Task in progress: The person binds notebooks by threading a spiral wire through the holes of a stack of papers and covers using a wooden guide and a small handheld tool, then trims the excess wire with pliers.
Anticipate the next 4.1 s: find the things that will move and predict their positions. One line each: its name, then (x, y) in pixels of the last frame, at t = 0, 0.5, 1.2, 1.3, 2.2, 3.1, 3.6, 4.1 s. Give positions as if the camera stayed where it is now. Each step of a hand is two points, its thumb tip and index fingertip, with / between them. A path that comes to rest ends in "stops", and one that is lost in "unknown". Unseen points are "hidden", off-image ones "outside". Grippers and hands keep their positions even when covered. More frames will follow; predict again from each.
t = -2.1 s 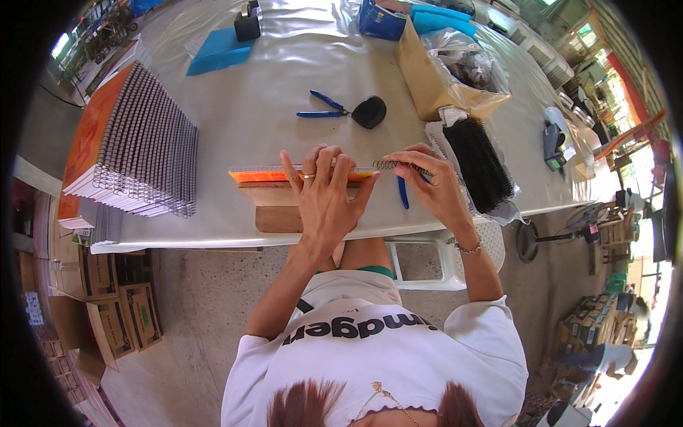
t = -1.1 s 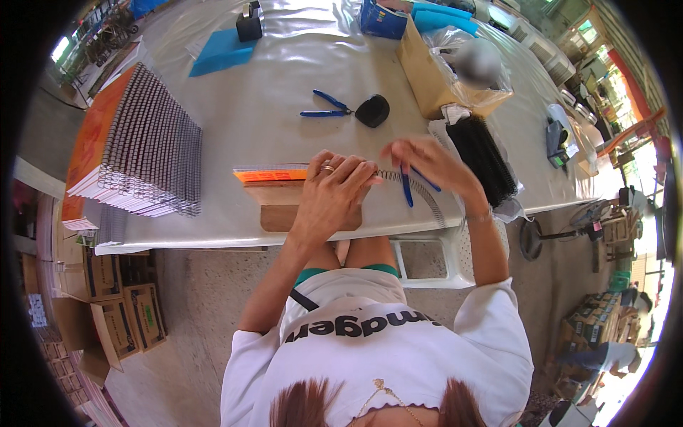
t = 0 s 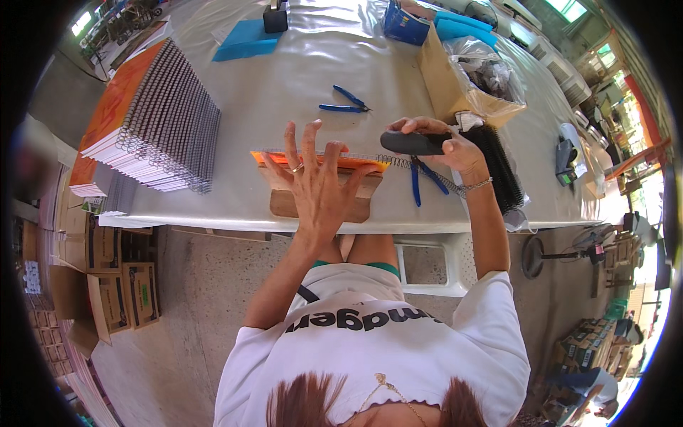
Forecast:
orange notebook: (320, 160) (287, 153) (328, 154) (327, 154) (329, 150) (331, 154) (327, 151) (327, 150)
black spiral wire coil: (425, 169) (403, 174) (387, 160) (384, 163) (384, 151) (361, 149) (353, 141) (351, 141)
small black rubber pad tool: (412, 142) (389, 147) (386, 129) (378, 145) (372, 137) (347, 131) (340, 122) (334, 114)
left hand: (368, 170)/(344, 152) (361, 173)/(343, 159) (355, 165)/(331, 143) (354, 164)/(329, 142) (342, 159)/(318, 131) (325, 153)/(287, 116) (302, 145)/(275, 113) (293, 142)/(280, 115)
right hand: (442, 153)/(395, 133) (391, 168)/(375, 148) (385, 136)/(378, 124) (384, 137)/(366, 130) (373, 130)/(363, 131) (366, 98)/(336, 115) (338, 132)/(347, 116) (327, 116)/(333, 114)

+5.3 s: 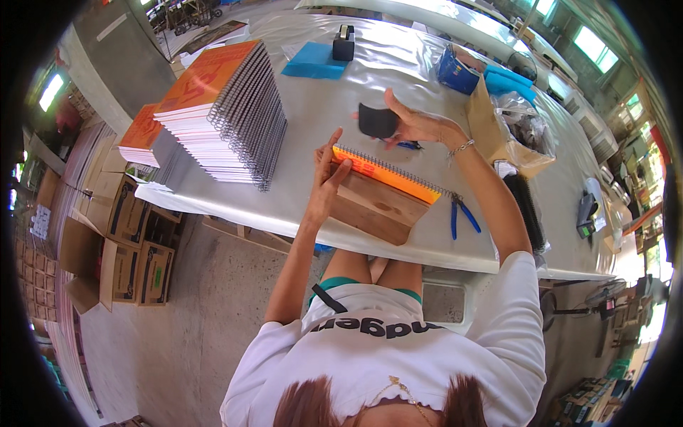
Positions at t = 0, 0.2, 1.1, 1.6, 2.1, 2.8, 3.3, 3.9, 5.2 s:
orange notebook: (385, 176) (385, 176) (403, 182) (406, 184) (407, 184) (405, 185) (235, 25) (206, 74) (209, 75)
black spiral wire coil: (397, 172) (395, 172) (411, 179) (409, 181) (413, 181) (418, 179) (161, 45) (237, 71) (248, 69)
small black rubber pad tool: (377, 122) (377, 150) (459, 192) stops
blue-handled pliers: (460, 211) (460, 211) (481, 211) (384, 210) (370, 213) (446, 210) (464, 193) (461, 199) (470, 196)
wooden binding guide stand: (375, 209) (374, 208) (394, 215) (397, 213) (403, 213) (399, 212) (398, 207) stops
left hand: (351, 160)/(340, 131) (350, 159)/(344, 136) (372, 181)/(370, 172) (366, 188)/(371, 176) (363, 194)/(371, 178) (366, 188)/(376, 174) (162, 52)/(165, 47) (153, 95)/(154, 100) (160, 99)/(168, 89)
right hand: (372, 120)/(371, 138) (364, 144)/(369, 149) (471, 215)/(488, 206) (376, 227)/(393, 192) (364, 224)/(369, 196) (442, 219)/(450, 200) (458, 193)/(465, 181) (455, 196)/(463, 189) (460, 192)/(475, 180)

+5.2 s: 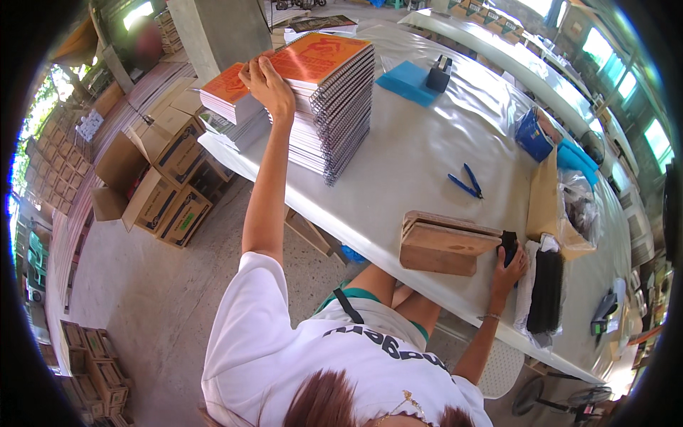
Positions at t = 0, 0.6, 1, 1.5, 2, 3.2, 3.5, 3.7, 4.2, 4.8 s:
orange notebook: (227, 83) (235, 77) (229, 81) (232, 37) (538, 221) (427, 197) (432, 202) (437, 207) (439, 207) (424, 199)
black spiral wire coil: hidden hidden hidden hidden hidden hidden hidden (539, 272) (535, 273) (503, 247)
blue-handled pliers: (509, 255) (512, 253) (507, 262) (515, 261) (531, 259) stops
wooden binding guide stand: (444, 244) (444, 244) (444, 244) (444, 244) (444, 244) (417, 226) (417, 228) (420, 230) (412, 222) (412, 222)
left hand: (261, 59)/(270, 53) (218, 70)/(204, 84) (215, 92)/(214, 94) (243, 92)/(223, 68) (483, 226)/(481, 195) (399, 168)/(399, 146) (396, 157)/(405, 159) (404, 172)/(409, 162) (454, 227)/(453, 200) (473, 239)/(468, 224)
right hand: (501, 248)/(518, 242) (506, 244)/(520, 238) (519, 253)/(524, 246) (515, 223)/(520, 210) (534, 255)/(542, 249) (532, 262)/(538, 254) (532, 266)/(537, 256) (536, 265)/(540, 259) (523, 244)/(523, 233) (487, 243)/(489, 232)

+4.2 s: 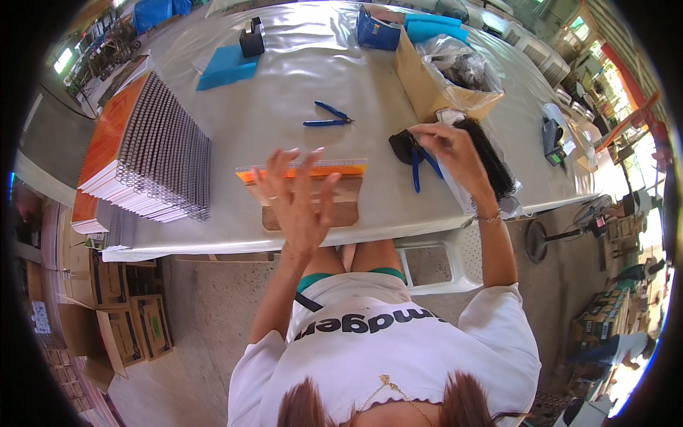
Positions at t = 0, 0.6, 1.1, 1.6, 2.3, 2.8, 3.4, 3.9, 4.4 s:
orange notebook: (304, 172) (289, 173) (284, 177) (287, 173) (289, 172) (287, 172) (288, 172) (270, 174) (316, 165)
black spiral wire coil: (454, 160) (400, 159) (395, 164) (403, 178) (409, 169) (413, 170) (405, 168) (403, 172) (391, 170)
small black rubber pad tool: (404, 146) (404, 146) (404, 146) (401, 147) (400, 142) (379, 149) (400, 119) (371, 158) (356, 151)
left hand: (333, 178)/(312, 155) (364, 172)/(348, 162) (361, 176)/(358, 162) (363, 176)/(365, 162) (362, 177)/(363, 164) (364, 173)/(361, 161) (365, 172)/(360, 157) (346, 173)/(326, 163) (339, 172)/(322, 162)
right hand: (420, 141)/(414, 131) (380, 167)/(375, 155) (380, 174)/(375, 163) (400, 150)/(398, 137) (400, 156)/(407, 121) (372, 169)/(368, 133) (416, 107)/(391, 103) (384, 171)/(351, 153) (363, 176)/(338, 157)

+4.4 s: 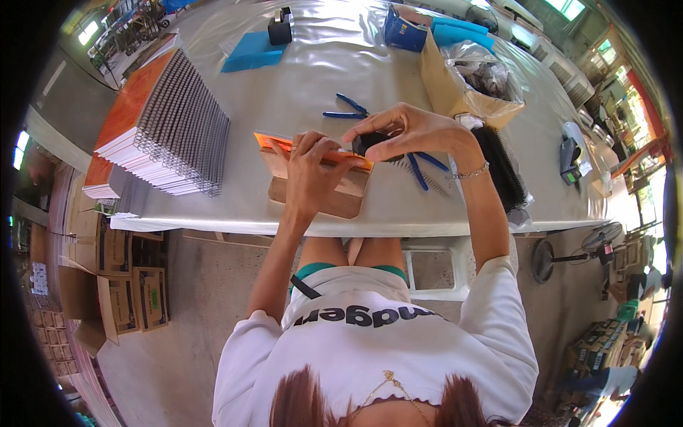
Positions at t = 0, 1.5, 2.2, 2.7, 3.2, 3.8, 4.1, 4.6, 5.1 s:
black spiral wire coil: (403, 165) (387, 153) (385, 150) (371, 150) (363, 147) (358, 146) (351, 144) (343, 144) (338, 144)
small black rubber pad tool: (370, 143) (384, 132) (384, 130) (346, 103) (351, 136) (320, 129) (323, 127) (315, 102) (306, 131)
left hand: (353, 164)/(337, 152) (334, 153)/(306, 139) (333, 151)/(307, 132) (314, 147)/(286, 124) (308, 146)/(286, 123) (295, 143)/(273, 120) (292, 142)/(271, 119) (289, 142)/(272, 120) (279, 141)/(269, 117)
right hand: (374, 167)/(353, 148) (367, 134)/(372, 127) (368, 132)/(378, 121) (340, 87)/(329, 103) (332, 143)/(333, 138) (331, 134)/(331, 132) (331, 140)/(344, 127) (334, 88)/(327, 110) (317, 137)/(325, 130)

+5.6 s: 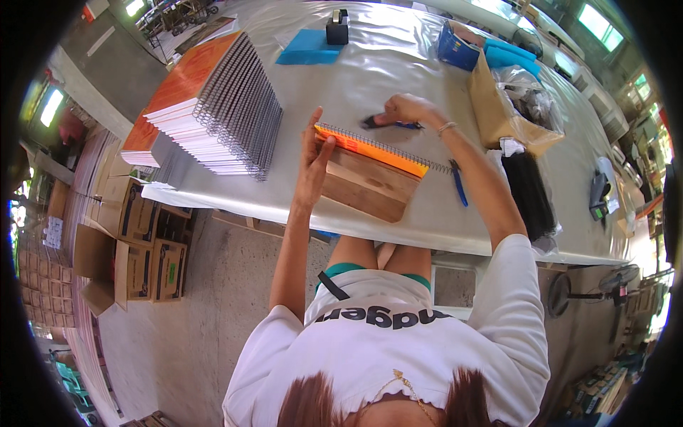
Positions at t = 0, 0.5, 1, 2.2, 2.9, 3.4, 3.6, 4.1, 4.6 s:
orange notebook: (372, 152) (376, 156) (398, 168) (403, 169) (192, 10) (150, 68) (185, 53) (214, 63) (212, 66)
black spiral wire coil: (386, 148) (390, 147) (409, 160) (417, 162) (278, 83) (176, 47) (220, 36) (237, 64) (235, 66)
small black rubber pad tool: (378, 121) (427, 128) (441, 134) stops
blue-handled pliers: (460, 180) (460, 180) (473, 182) (386, 202) (456, 194) stops
wooden binding guide stand: (367, 187) (374, 189) (393, 197) (386, 199) (397, 190) stops
left hand: (332, 137)/(318, 110) (340, 143)/(336, 134) (361, 160)/(357, 153) (353, 168)/(363, 152) unknown
right hand: (370, 126)/(393, 121) (424, 129)/(438, 125) (463, 189)/(481, 178) (389, 212)/(398, 191) (454, 199)/(463, 186) stops

